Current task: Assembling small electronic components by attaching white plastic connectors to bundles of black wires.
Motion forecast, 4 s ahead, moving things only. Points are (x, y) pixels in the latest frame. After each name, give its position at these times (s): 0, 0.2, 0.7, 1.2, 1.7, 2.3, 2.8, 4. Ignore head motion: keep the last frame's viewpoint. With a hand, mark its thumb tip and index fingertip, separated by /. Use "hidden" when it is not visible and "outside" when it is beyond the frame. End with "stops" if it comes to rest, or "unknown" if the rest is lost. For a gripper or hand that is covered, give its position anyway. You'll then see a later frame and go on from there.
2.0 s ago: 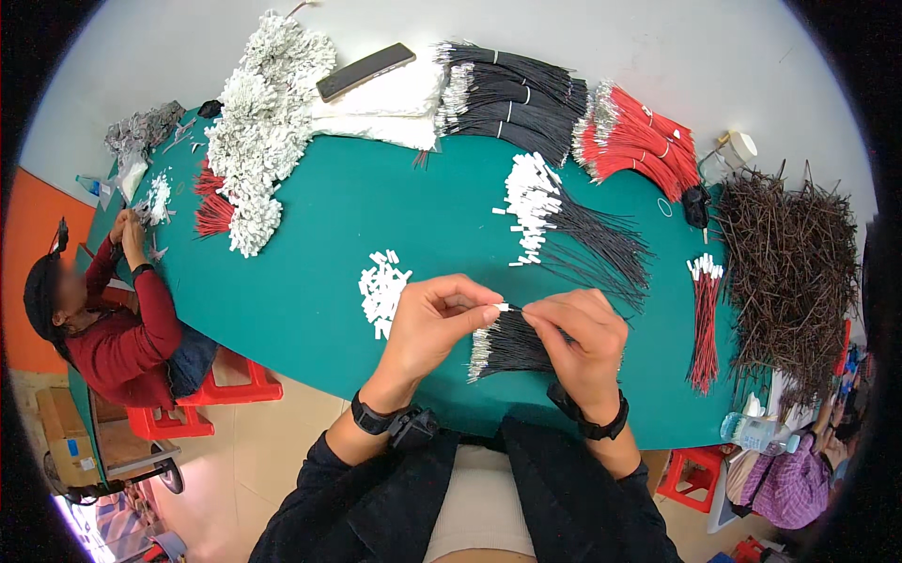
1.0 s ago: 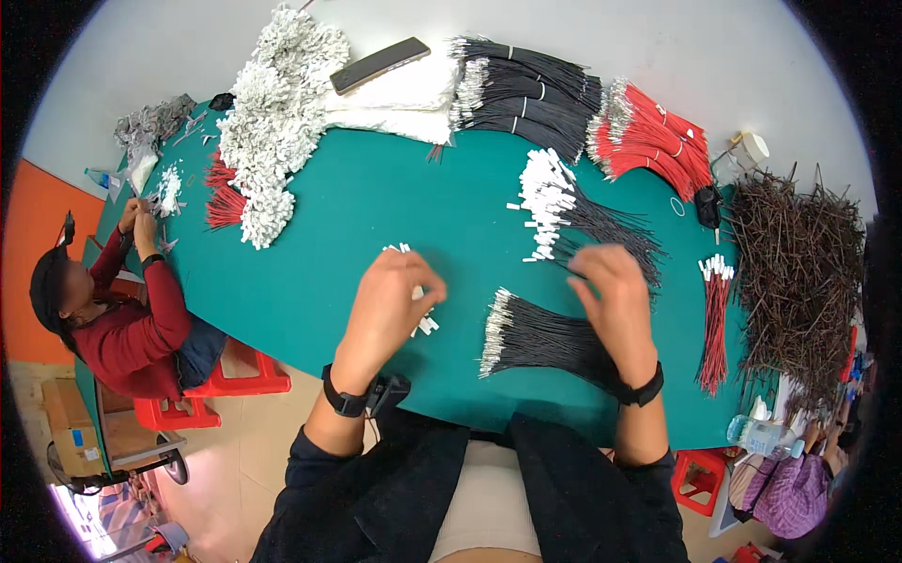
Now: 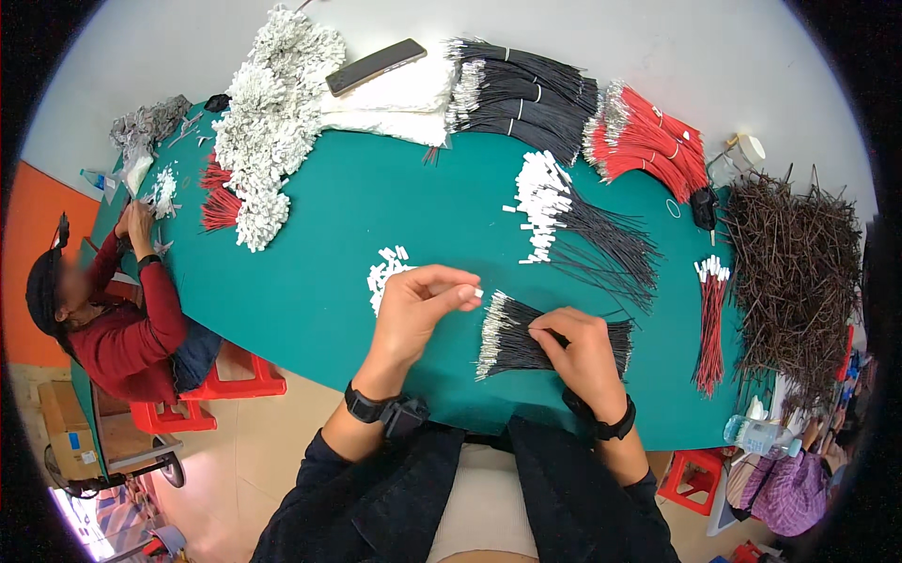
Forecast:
white plastic connector: (476, 293) (490, 292) (497, 294) (501, 299) (504, 306) (510, 315) (511, 317) hidden
thin black wire: hidden (535, 331) (540, 319) (543, 314) (538, 312) (531, 317) (528, 319) hidden
left hand: (469, 287)/(473, 275) (480, 286)/(485, 277) (485, 293)/(491, 283) (493, 303)/(495, 288) (496, 310)/(499, 296) (502, 319)/(504, 308) (504, 319)/(505, 311) (423, 320)/(423, 313)
right hand: (535, 334)/(537, 329) (539, 332)/(540, 324) (545, 321)/(546, 315) (547, 316)/(551, 311) (542, 315)/(547, 311) (535, 319)/(539, 313) (534, 320)/(538, 315) (527, 334)/(531, 330)

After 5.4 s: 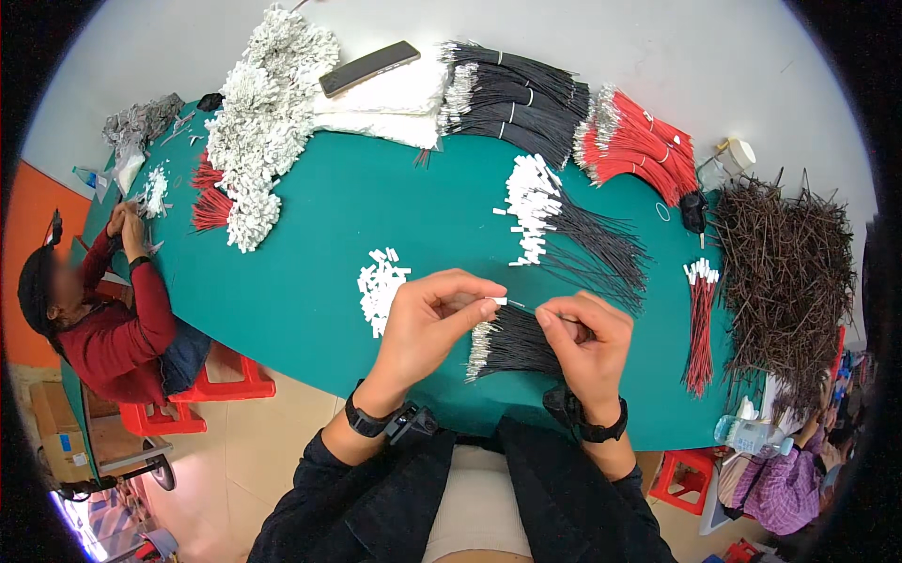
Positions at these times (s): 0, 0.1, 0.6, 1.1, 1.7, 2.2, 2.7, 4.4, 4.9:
white plastic connector: (499, 301) (500, 301) (499, 307) (502, 312) (516, 280) hidden hidden hidden hidden
thin black wire: (537, 312) (536, 313) (529, 313) (522, 315) (540, 285) hidden hidden hidden hidden
white plastic connector: hidden hidden hidden hidden hidden hidden (456, 309) (495, 307) (499, 310)
left hand: (493, 306)/(500, 290) (492, 305)/(498, 291) (490, 309)/(494, 297) (493, 318)/(497, 306) (461, 292)/(462, 280) (408, 339)/(412, 330) (451, 315)/(455, 301) (484, 303)/(488, 301) (488, 306)/(491, 306)
right hand: (541, 312)/(545, 309) (540, 312)/(543, 310) (532, 316)/(535, 311) (525, 316)/(529, 311) (548, 286)/(552, 280) (517, 342)/(525, 332) (519, 336)/(524, 330) (539, 319)/(544, 312) (537, 323)/(541, 317)

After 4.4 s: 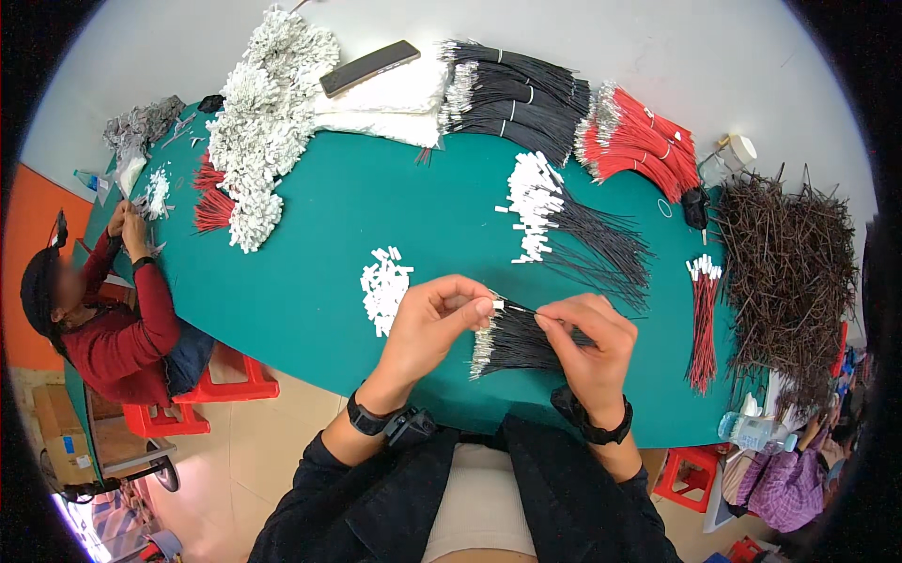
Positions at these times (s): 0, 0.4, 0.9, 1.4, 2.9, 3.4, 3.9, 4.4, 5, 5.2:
thin black wire: (540, 314) (536, 314) (528, 314) (520, 313) hidden hidden hidden hidden hidden hidden
thin black wire: hidden hidden hidden hidden (546, 316) (539, 313) (537, 312) (531, 313) (524, 314) (522, 316)
left hand: (487, 300)/(491, 299) (490, 303)/(493, 303) (496, 308)/(496, 307) (495, 308)/(495, 307) (490, 300)/(496, 287) (494, 303)/(497, 294) (490, 304)/(494, 294) (492, 308)/(495, 298) (495, 317)/(497, 306) (496, 319)/(498, 309)

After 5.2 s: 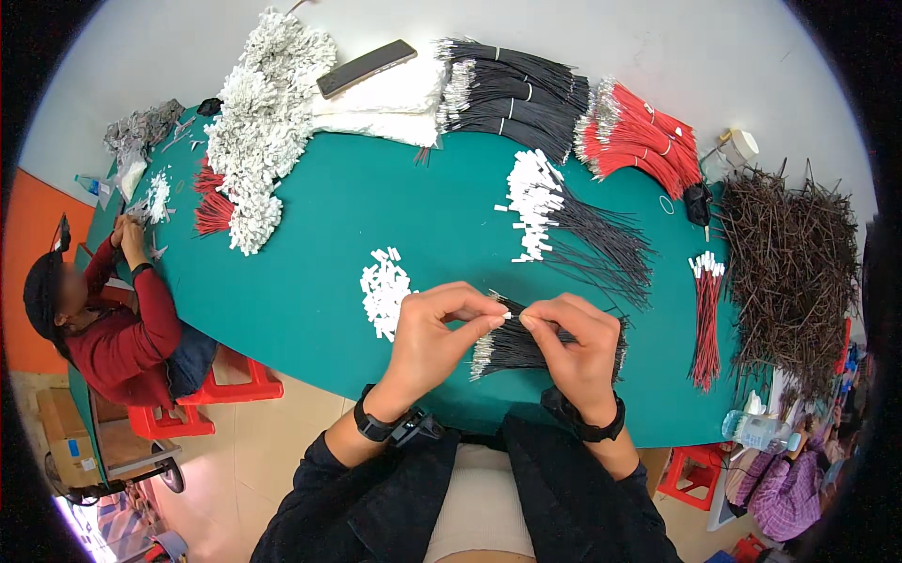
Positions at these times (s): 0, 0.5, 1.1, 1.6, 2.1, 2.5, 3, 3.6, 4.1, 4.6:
white plastic connector: hidden hidden hidden (459, 287) (482, 300) (497, 310) (499, 307) (499, 312) (502, 316) (506, 317)
left hand: (495, 320)/(496, 310) (496, 324)/(499, 313) (395, 259)/(390, 246) (443, 280)/(466, 290) (465, 296)/(490, 291) (493, 311)/(499, 299) (493, 309)/(499, 300) (488, 314)/(494, 302) (495, 315)/(498, 306) (497, 317)/(499, 309)

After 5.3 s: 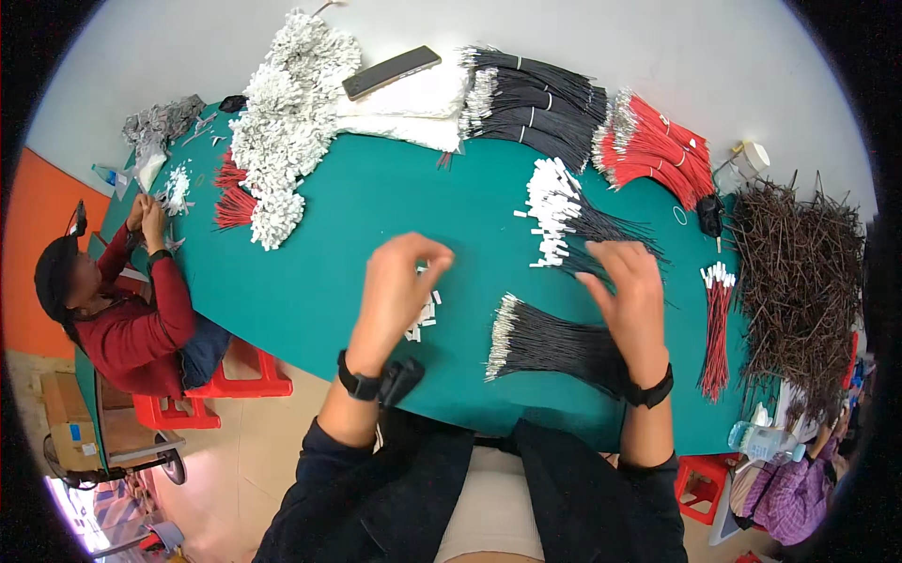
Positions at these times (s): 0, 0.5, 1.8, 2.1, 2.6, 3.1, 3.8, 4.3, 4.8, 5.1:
white plastic connector: hidden hidden (505, 298) (508, 306) (511, 310) (518, 312) (518, 318) (520, 317) (532, 290) hidden
thin black wire: hidden hidden (551, 324) (551, 321) (552, 320) (543, 318) (536, 323) (536, 319) (554, 295) hidden
left hand: (447, 268)/(442, 260) (430, 267)/(426, 256) (484, 284)/(515, 293) (490, 292)/(519, 302) (493, 296)/(522, 303) (499, 298)/(527, 309) (507, 309)/(512, 303) (508, 307)/(511, 303) (481, 290)/(482, 285) (433, 299)/(432, 285)
right hand: (585, 276)/(590, 262) (534, 336)/(539, 329) (549, 328)/(553, 320) (550, 322)/(555, 314) (554, 323)/(560, 313) (546, 324)/(552, 315) (540, 328)/(542, 320) (541, 325)/(543, 317) (559, 297)/(561, 289) (557, 312)/(561, 300)

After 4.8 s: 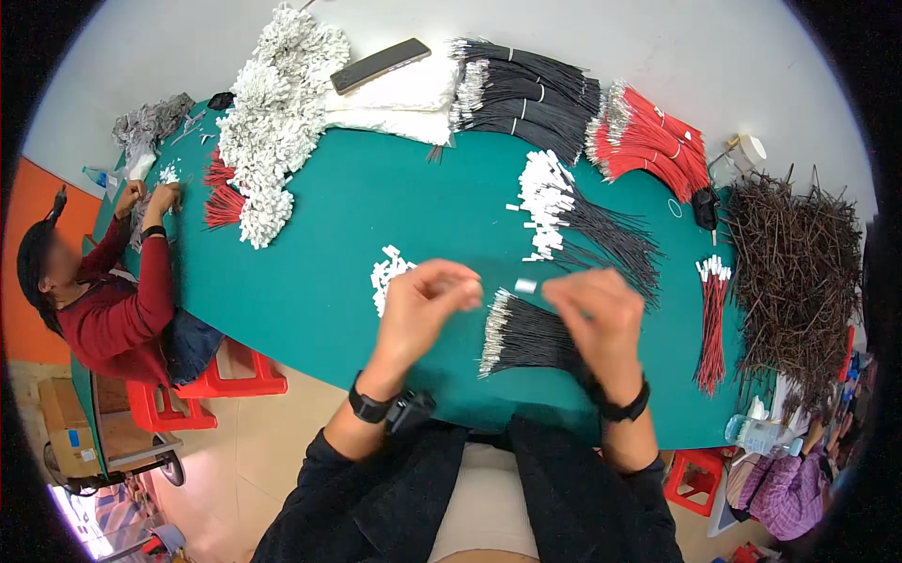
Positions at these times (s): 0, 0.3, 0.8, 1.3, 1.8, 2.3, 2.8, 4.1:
white plastic connector: hidden hidden (468, 294) (501, 295) (505, 298) (512, 300) (512, 305) (519, 317)
left hand: (473, 285)/(474, 280) (425, 295)/(424, 281) (466, 297)/(462, 287) (490, 293)/(492, 284) (496, 299)/(497, 287) (501, 306)/(504, 291) (501, 306)/(504, 292) (508, 322)/(510, 312)
right hand: (554, 292)/(555, 285) (552, 307)/(555, 295) (536, 328)/(538, 324) (543, 328)/(544, 322) (548, 319)/(553, 311) (552, 318)/(557, 310) (548, 318)/(551, 311) (545, 318)/(546, 311)

